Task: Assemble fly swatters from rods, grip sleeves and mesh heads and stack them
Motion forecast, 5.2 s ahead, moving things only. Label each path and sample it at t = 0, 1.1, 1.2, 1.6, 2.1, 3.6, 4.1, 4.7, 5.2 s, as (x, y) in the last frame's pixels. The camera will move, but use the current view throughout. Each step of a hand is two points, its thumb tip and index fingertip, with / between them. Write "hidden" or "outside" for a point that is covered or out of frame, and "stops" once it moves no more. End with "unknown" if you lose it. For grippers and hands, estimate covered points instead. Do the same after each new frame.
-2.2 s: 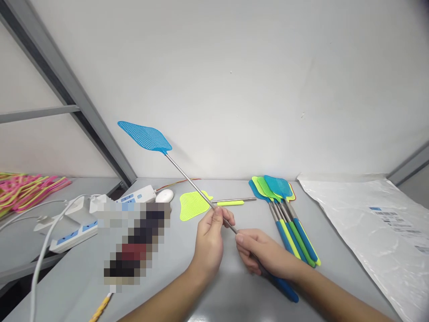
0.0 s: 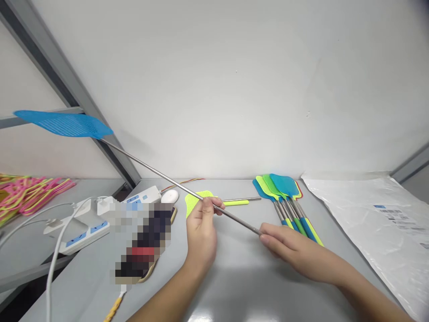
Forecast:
blue telescopic fly swatter: (181, 186) (177, 181) (187, 178) (212, 172) (203, 179) (180, 191) (166, 189) (177, 191) (191, 192)
left hand: (208, 200)/(221, 204) (234, 201)/(240, 205) (240, 201)/(245, 206) (261, 198)/(266, 203) (219, 183)/(225, 187) (244, 221)/(234, 239) (276, 256)/(259, 271) (209, 203)/(213, 225) (227, 207)/(223, 226)
right hand: (262, 236)/(276, 250) (285, 234)/(302, 249) (294, 238)/(309, 254) (348, 263)/(359, 283) (358, 251)/(349, 241) (330, 278)/(318, 265) (303, 283)/(291, 273) (308, 280)/(297, 269) (308, 273)/(299, 264)

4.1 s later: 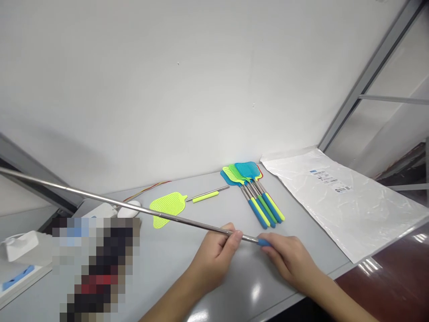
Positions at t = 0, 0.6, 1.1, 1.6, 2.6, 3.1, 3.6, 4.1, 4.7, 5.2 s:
blue telescopic fly swatter: (114, 202) (126, 200) (146, 199) (158, 203) (176, 209) (201, 218) (202, 209) (203, 214) (223, 222) (204, 199)
left hand: (240, 232)/(230, 251) (168, 204)/(178, 224) (190, 203)/(191, 223) (206, 210)/(207, 230) (163, 195)/(171, 211) (220, 215)/(217, 239) (157, 201)/(177, 198) (160, 199)/(176, 200) (210, 211)/(225, 214) (196, 201)/(210, 202)
right hand: (266, 247)/(257, 243) (269, 243)/(261, 238) (269, 238)/(263, 234) (267, 241)/(262, 237) (268, 238)/(264, 234) (266, 241)/(262, 237) (267, 238)/(264, 236) (265, 240)/(262, 236) (249, 236)/(247, 240) (226, 210)/(221, 208)

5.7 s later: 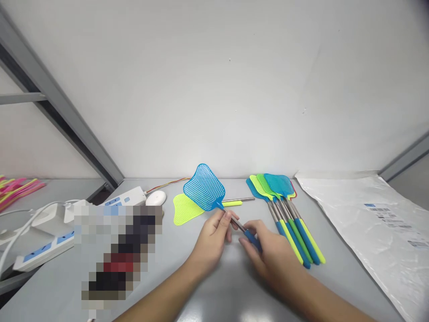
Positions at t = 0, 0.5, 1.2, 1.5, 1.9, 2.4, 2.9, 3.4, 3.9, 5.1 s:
blue telescopic fly swatter: (231, 219) (234, 222) (277, 215) (291, 207) (289, 208) (284, 208) stops
steel telescopic rod: (237, 199) (237, 199) (237, 199) (237, 199) (237, 199) (237, 199) (232, 203) (239, 221) (239, 222) (218, 224)
neon yellow grip sleeve: (232, 204) (232, 204) (232, 204) (232, 204) (232, 204) (232, 204) (231, 207) (236, 228) (241, 235) (254, 238)
left hand: (229, 211)/(238, 218) (231, 213)/(241, 218) (240, 221)/(247, 233) (240, 222)/(247, 237) (242, 224)/(248, 240) (237, 220)/(242, 229) (226, 215)/(228, 204) (237, 232)/(234, 230) (239, 232)/(232, 227) (197, 192)/(203, 200)
right hand: (247, 239)/(245, 232) (239, 241)/(243, 244) (280, 219)/(288, 230) (294, 210)/(301, 222) (289, 210)/(295, 219) (285, 211)/(292, 219) (269, 219)/(278, 226) (248, 234)/(241, 225) (245, 234)/(246, 236) (241, 241)/(241, 245)

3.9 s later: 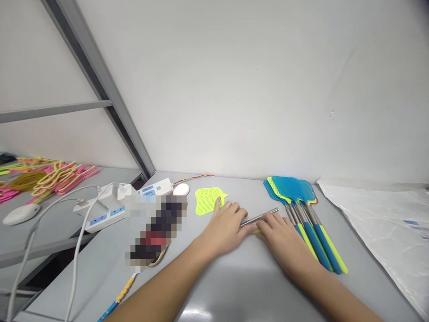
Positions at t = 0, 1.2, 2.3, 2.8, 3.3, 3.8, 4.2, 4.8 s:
steel telescopic rod: (256, 217) (239, 214) (237, 199) (239, 200) (251, 206) (247, 210) (252, 211) (277, 200)
neon yellow grip sleeve: (256, 231) (274, 233) (267, 228) (265, 230) (267, 224) (263, 229) (262, 231) (265, 228)
left hand: (255, 226)/(248, 222) (220, 184)/(224, 192) (230, 191)/(235, 201) (237, 195)/(240, 205) (255, 212)/(259, 217) (233, 194)/(239, 204) (243, 193)/(253, 204) (281, 199)/(282, 214)
right hand: (261, 230)/(261, 233) (258, 233)/(258, 237) (260, 228)/(259, 243) (259, 230)/(259, 245) (262, 227)/(260, 242) (259, 231)/(259, 245) (257, 233)/(258, 242) (266, 228)/(268, 238)

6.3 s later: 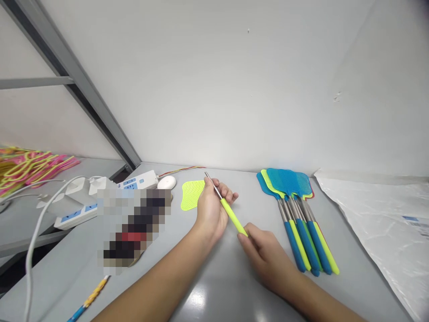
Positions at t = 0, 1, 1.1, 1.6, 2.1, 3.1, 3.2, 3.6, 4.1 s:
neon yellow mesh head: (192, 194) (192, 194) (192, 194) (192, 194) (192, 194) (183, 192) (191, 190) (200, 201) (200, 199)
steel telescopic rod: (217, 191) (223, 192) (224, 190) (226, 176) (228, 178) (243, 197) (241, 201) (235, 211) (234, 217)
neon yellow grip sleeve: (234, 218) (240, 228) (241, 228) (246, 236) (250, 235) (256, 215) (254, 217) (255, 224) (255, 231)
left hand: (206, 173)/(219, 184) (216, 174)/(226, 190) (217, 174)/(228, 190) (226, 180)/(237, 197) (228, 187)/(243, 203) (215, 185)/(217, 181) (217, 194)/(216, 186) (216, 211)/(220, 206) (209, 195)/(216, 195)
right hand: (242, 235)/(256, 249) (241, 242)/(249, 254) (241, 241)/(248, 253) (241, 242)/(247, 254) (246, 236)/(251, 248) (254, 217)/(249, 212) (253, 219)/(248, 210) (253, 223)/(251, 225) (253, 229)/(256, 236)

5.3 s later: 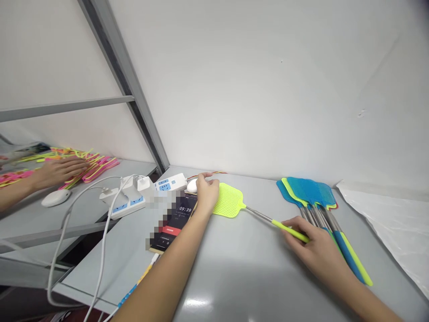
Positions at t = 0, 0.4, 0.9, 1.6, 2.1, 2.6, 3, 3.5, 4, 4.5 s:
neon yellow mesh head: (227, 200) (231, 204) (232, 208) (236, 203) (242, 177) (233, 181) (234, 179) (234, 179) (231, 181) (228, 182)
steel telescopic rod: (263, 216) (270, 219) (272, 220) (280, 216) (286, 203) (275, 211) stops
neon yellow grip sleeve: (290, 232) (299, 229) (302, 230) (312, 226) (316, 219) (300, 230) (287, 226) (287, 226) (290, 225) (294, 225)
left hand: (216, 181)/(212, 175) (232, 181)/(229, 184) (230, 182)/(230, 187) (234, 180)/(234, 177) (220, 170)/(228, 164) (240, 184)/(251, 184) (244, 184)/(250, 183) (245, 184)/(249, 184) (238, 183)/(240, 183) (239, 183)/(242, 182)
right hand: (283, 232)/(284, 231) (291, 229)/(291, 231) (292, 232)/(294, 233) (299, 225)/(300, 226) (303, 216)/(302, 219) (292, 230)/(286, 230) (289, 228)/(283, 236) (290, 229)/(281, 236) (293, 232)/(284, 223) (293, 232)/(284, 223)

